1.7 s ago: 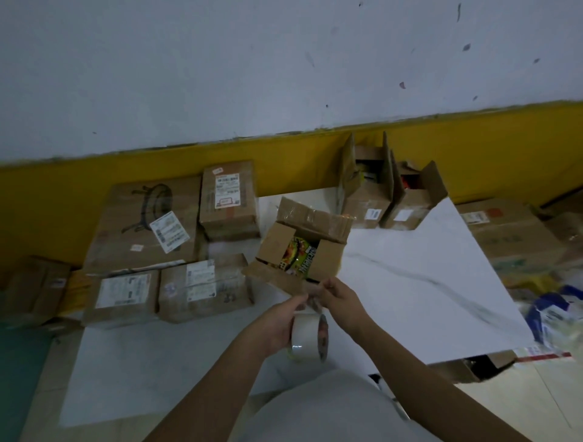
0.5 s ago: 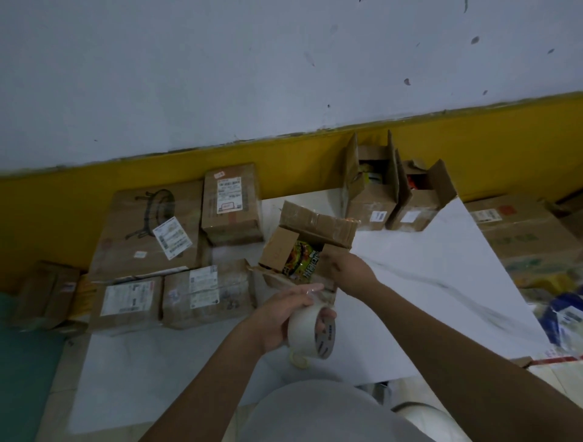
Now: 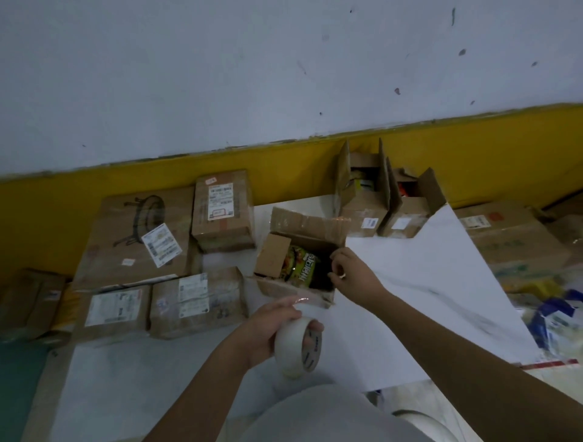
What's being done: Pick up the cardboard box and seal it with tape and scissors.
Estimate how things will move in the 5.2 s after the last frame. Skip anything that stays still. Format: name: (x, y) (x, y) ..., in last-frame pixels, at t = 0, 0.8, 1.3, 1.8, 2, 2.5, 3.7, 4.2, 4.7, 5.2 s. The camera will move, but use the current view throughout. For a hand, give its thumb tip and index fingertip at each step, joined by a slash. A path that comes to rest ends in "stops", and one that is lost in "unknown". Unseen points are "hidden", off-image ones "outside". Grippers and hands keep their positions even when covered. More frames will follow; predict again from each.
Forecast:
roll of clear tape: (298, 346) (292, 349) (299, 343) (300, 336) (302, 337) (325, 322) (325, 318) (330, 323) (331, 322) (318, 339)
left hand: (302, 313)/(313, 302) (293, 317)/(305, 304) (299, 310)/(311, 299) (299, 306)/(309, 296) (301, 307)/(312, 297) (327, 291)/(333, 282) (321, 299)/(310, 299) (338, 304)/(331, 306) (338, 304)/(332, 305) (327, 309)/(324, 324)
right hand: (332, 275)/(335, 274) (323, 292)/(319, 271) (314, 328)/(318, 274) (320, 300)/(322, 288) (325, 299)/(333, 293) (327, 301)/(322, 294) (322, 276)/(329, 278) (320, 278)/(327, 281) (315, 292)/(324, 291) (321, 285)/(322, 289)

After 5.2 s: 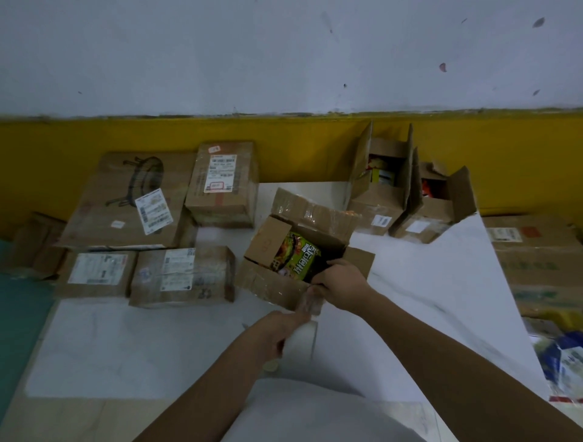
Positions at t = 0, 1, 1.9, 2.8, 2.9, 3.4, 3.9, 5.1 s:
roll of clear tape: (298, 341) (306, 330) (317, 309) (304, 311) (301, 322) (312, 326) (314, 316) (296, 311)
left hand: (314, 311)/(308, 325) (321, 313)/(318, 305) (325, 282)/(329, 287) (319, 276)/(316, 277) (314, 288)/(311, 298) (327, 296)/(327, 322) (327, 291)/(319, 300) (293, 312)/(291, 310)
right hand: (312, 283)/(313, 286) (314, 279)/(313, 272) (321, 276)/(322, 285) (325, 257)/(329, 269) (322, 253)/(326, 267) (319, 253)/(328, 262) (313, 282)/(315, 242) (286, 299)/(286, 264)

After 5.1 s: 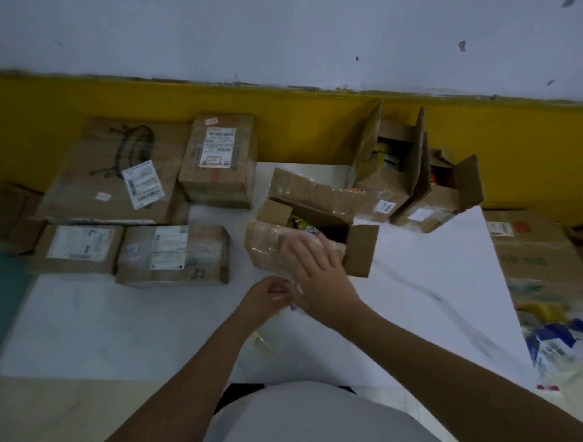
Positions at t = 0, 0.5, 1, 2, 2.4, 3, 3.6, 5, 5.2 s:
roll of clear tape: (293, 295) (309, 295) (309, 295) (301, 314) (297, 317) (270, 329) (247, 348) (250, 396) (257, 417)
yellow-handled scissors: (256, 335) (256, 326) (259, 322) (343, 306) (335, 301) (328, 319) (308, 325) (315, 320) (315, 320)
left hand: (291, 296)/(290, 294) (205, 354)/(210, 348) (211, 330)/(218, 330) (317, 289)/(316, 289) (315, 291)/(319, 299) (285, 306)/(287, 318) (260, 321)/(260, 328) (252, 352)/(249, 351) (257, 364)/(255, 361)
right hand: (286, 282)/(288, 246) (271, 353)/(272, 330) (256, 338)/(270, 321) (344, 311)/(345, 315) (330, 298)/(333, 315) (332, 329)/(341, 330) (296, 307)/(294, 306) (238, 386)/(246, 401) (248, 397)/(256, 408)

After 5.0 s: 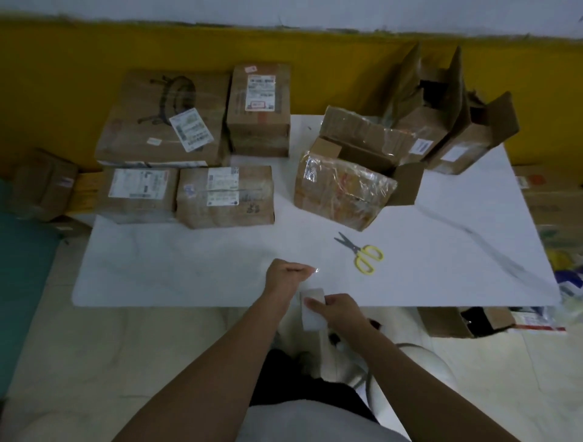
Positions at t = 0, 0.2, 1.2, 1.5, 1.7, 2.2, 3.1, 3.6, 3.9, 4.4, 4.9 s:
small cardboard box with snack packets: (353, 173) (353, 173) (353, 173) (353, 173) (349, 177) (350, 174) (344, 177) (345, 183) (346, 182) (338, 181) (344, 185)
roll of clear tape: (312, 310) (317, 330) (307, 326) stops
left hand: (314, 270)/(311, 271) (316, 284)/(313, 283) (307, 280)/(284, 260) (304, 251)/(301, 256) (338, 219)/(336, 227) (385, 196)/(380, 176) (370, 187)/(345, 138) (345, 197)/(342, 152) (340, 195)/(351, 140) (338, 159)/(309, 136) (314, 142)/(314, 163)
right hand: (305, 298)/(311, 312) (310, 312)/(317, 322) (309, 286)/(329, 292) (333, 243)/(339, 251) (373, 204)/(386, 178) (407, 174)/(414, 160) (388, 136)/(389, 135) (366, 189)/(376, 157) (356, 197)/(369, 152) (362, 170)/(366, 148) (387, 165)/(394, 173)

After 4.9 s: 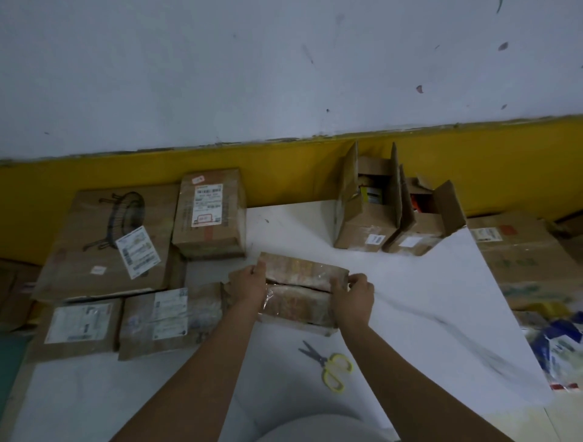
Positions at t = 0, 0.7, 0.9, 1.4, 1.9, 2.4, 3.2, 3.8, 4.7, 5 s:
roll of clear tape: outside outside outside outside outside outside outside (300, 301) (327, 285) (322, 282)
left hand: (260, 258)/(264, 276) (255, 266)/(254, 265) (257, 267)/(254, 276) (305, 314)/(294, 272) (305, 318)/(297, 272) (237, 385)/(234, 408) (277, 418)/(277, 426) (321, 301)/(314, 271) (355, 294)/(333, 280) (348, 285)/(328, 282)
right hand: (337, 275)/(346, 280) (342, 278)/(339, 274) (340, 279)/(340, 282) (337, 280)/(328, 265) (334, 275)/(328, 263) (279, 398)/(269, 390) (294, 396)/(279, 425) (352, 307)/(347, 309) (360, 305)/(357, 310) (352, 308)/(351, 314)

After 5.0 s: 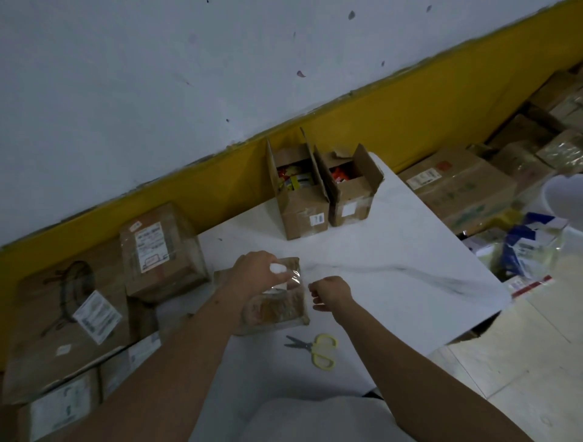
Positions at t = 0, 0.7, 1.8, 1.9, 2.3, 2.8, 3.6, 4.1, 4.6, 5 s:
small cardboard box with snack packets: (267, 297) (259, 299) (253, 299) (252, 300) (264, 293) (286, 280) (300, 268) stops
roll of clear tape: (277, 276) (268, 277) (192, 293) (181, 297) (198, 308) (237, 306) (259, 312) (264, 316) (254, 320) (255, 323)
yellow-handled scissors: (312, 348) (312, 348) (312, 348) (312, 348) (312, 348) (312, 348) (312, 348) (311, 343) (286, 346) (276, 323)
left hand: (294, 270)/(278, 274) (280, 272)/(261, 258) (205, 286)/(190, 291) (205, 290)/(188, 292) (224, 303)/(213, 309) (257, 295)/(252, 304) (275, 296)/(272, 301) (278, 303)/(265, 302) (262, 309)/(265, 302) (267, 310)/(269, 304)
right hand: (312, 289)/(312, 294) (289, 264)/(288, 277) (283, 269)/(295, 288) (283, 270)/(296, 289) (294, 259)/(304, 273) (297, 258)/(327, 238) (279, 274)/(305, 249) (325, 355)/(325, 347) (276, 350)/(288, 358) (268, 320)/(277, 330)

